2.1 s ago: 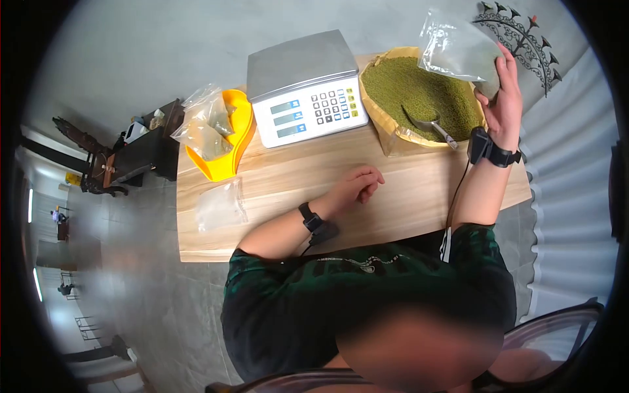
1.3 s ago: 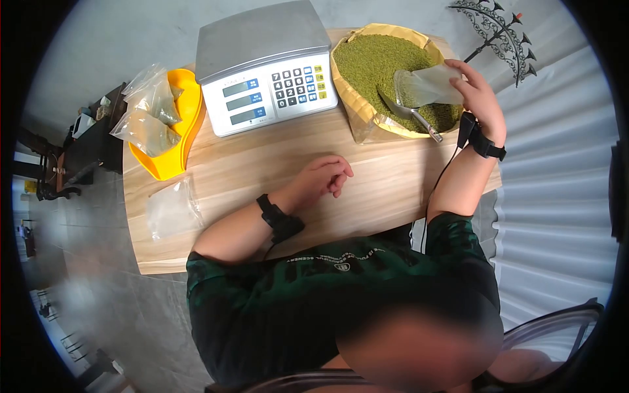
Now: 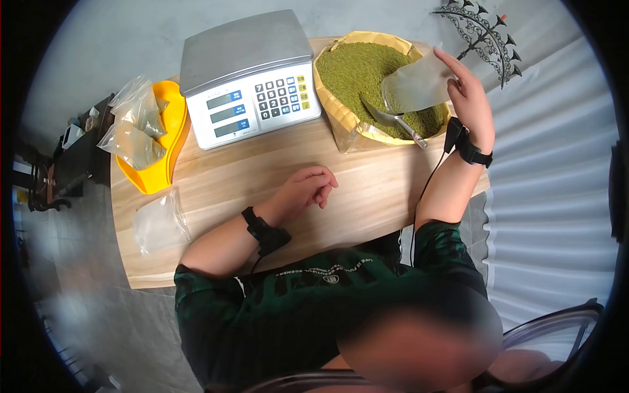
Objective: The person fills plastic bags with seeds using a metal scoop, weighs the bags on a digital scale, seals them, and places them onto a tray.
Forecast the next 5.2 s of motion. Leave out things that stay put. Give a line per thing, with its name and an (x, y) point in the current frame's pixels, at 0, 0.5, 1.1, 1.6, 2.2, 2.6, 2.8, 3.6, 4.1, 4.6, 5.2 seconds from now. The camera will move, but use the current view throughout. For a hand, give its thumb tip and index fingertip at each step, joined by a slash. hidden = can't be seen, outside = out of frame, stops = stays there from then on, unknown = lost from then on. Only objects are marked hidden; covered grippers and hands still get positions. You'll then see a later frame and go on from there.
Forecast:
clear plastic zip bag: (417, 84) (417, 70) (420, 83) (416, 76) (421, 70) (422, 71) (426, 69) (214, 159) (156, 225) stops
left hand: (326, 179)/(334, 186) (328, 180)/(334, 188) (328, 180)/(334, 188) (328, 183)/(334, 189) (328, 184)/(335, 188) (328, 184)/(335, 189) (329, 185)/(335, 190) (190, 184)/(192, 149) (156, 240)/(135, 213) (158, 241)/(133, 202) (112, 124)/(107, 129)
right hand: (453, 85)/(438, 51) (456, 70)/(450, 47) (448, 65)/(449, 61) (457, 73)/(454, 56) (462, 66)/(453, 47) (463, 65)/(453, 45) (469, 68)/(461, 45) (290, 158)/(279, 124) (275, 182)/(263, 176) (277, 175)/(266, 171) (280, 176)/(269, 173)

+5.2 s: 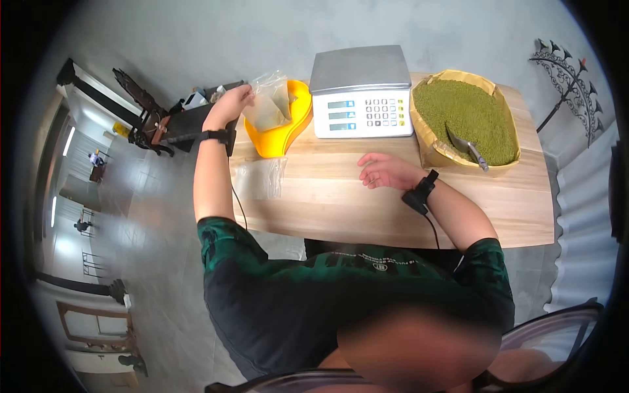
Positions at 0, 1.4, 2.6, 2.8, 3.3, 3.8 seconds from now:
clear plastic zip bag: (263, 108) (534, 76) (485, 101) (485, 98) (480, 92) (477, 90)
left hand: (253, 94)/(247, 97) (385, 158)/(399, 170) unknown
right hand: (369, 168)/(362, 164) (548, 92)/(530, 68) (494, 94)/(501, 76) (502, 95)/(507, 72) (502, 104)/(496, 73) (499, 95)/(498, 89)

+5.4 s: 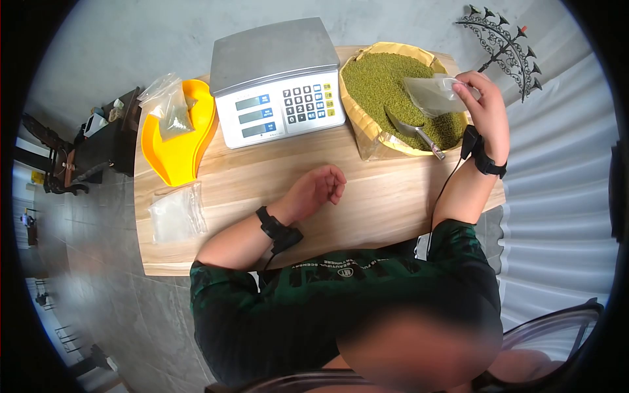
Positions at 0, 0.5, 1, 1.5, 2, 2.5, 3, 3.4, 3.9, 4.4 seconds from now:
clear plastic zip bag: (434, 95) (432, 83) (434, 88) (434, 86) (440, 85) (450, 89) (420, 104) (312, 183) (133, 255) (172, 229)
right hand: (455, 84)/(457, 81) (463, 75)/(455, 67) (458, 73)/(456, 69) (471, 62)/(472, 62) (474, 62)/(476, 61) (482, 68)/(483, 67) (488, 84)/(480, 73) (371, 122)/(360, 97) (304, 167)/(294, 164) (303, 169)/(296, 174)

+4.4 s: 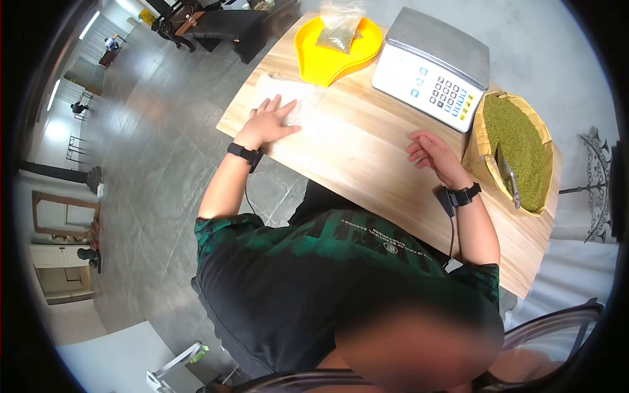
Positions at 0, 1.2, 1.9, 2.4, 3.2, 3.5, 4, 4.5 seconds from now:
clear plastic zip bag: (339, 28) (339, 32) (491, 107) (572, 138) (544, 167) (545, 170) (546, 166) (550, 163)
left hand: (297, 130)/(292, 101) (337, 12)/(332, 13) (499, 74)/(502, 73) (450, 155)/(454, 169) (446, 155)/(446, 164) stops
right hand: (421, 138)/(411, 139) (426, 140)/(419, 139) (499, 128)/(475, 103) (587, 180)/(581, 157) (563, 160)/(567, 162) (557, 172)/(569, 169) (563, 167)/(567, 164) (574, 163)/(578, 157)

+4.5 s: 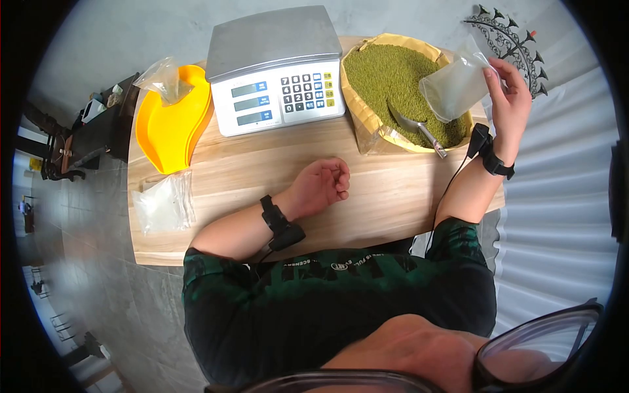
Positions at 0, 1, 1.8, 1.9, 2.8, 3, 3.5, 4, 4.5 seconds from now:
clear plastic zip bag: (456, 84) (448, 88) (456, 84) (456, 83) (432, 67) (389, 90) (154, 192) (167, 206) (165, 205)
right hand: (486, 70)/(489, 60) (474, 78)/(481, 54) (480, 68)/(493, 43) (478, 69)/(493, 43) (468, 69)/(478, 74) (453, 102)/(467, 107) (294, 193)/(290, 184) (296, 184)/(295, 183) (301, 172)/(299, 172)

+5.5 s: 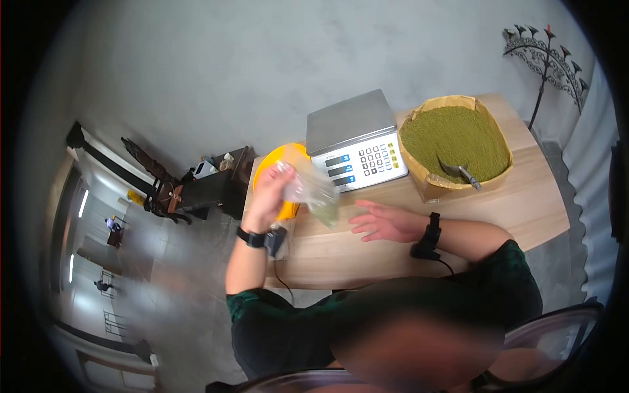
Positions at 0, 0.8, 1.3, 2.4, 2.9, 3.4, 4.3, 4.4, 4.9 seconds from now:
clear plastic zip bag: (312, 189) (436, 123) (480, 100) (469, 134) (471, 134) (466, 123) (455, 113) (453, 114) (450, 107)
left hand: (291, 166)/(297, 171) (349, 200)/(364, 203) (385, 208)/(391, 214) stops
right hand: (368, 208)/(355, 209) (466, 121)/(449, 113) (501, 93)/(502, 79) (484, 116)/(473, 89) (487, 121)/(478, 86) (484, 107)/(477, 96) (475, 104)/(465, 84) (473, 104)/(464, 84) (469, 103)/(463, 82)

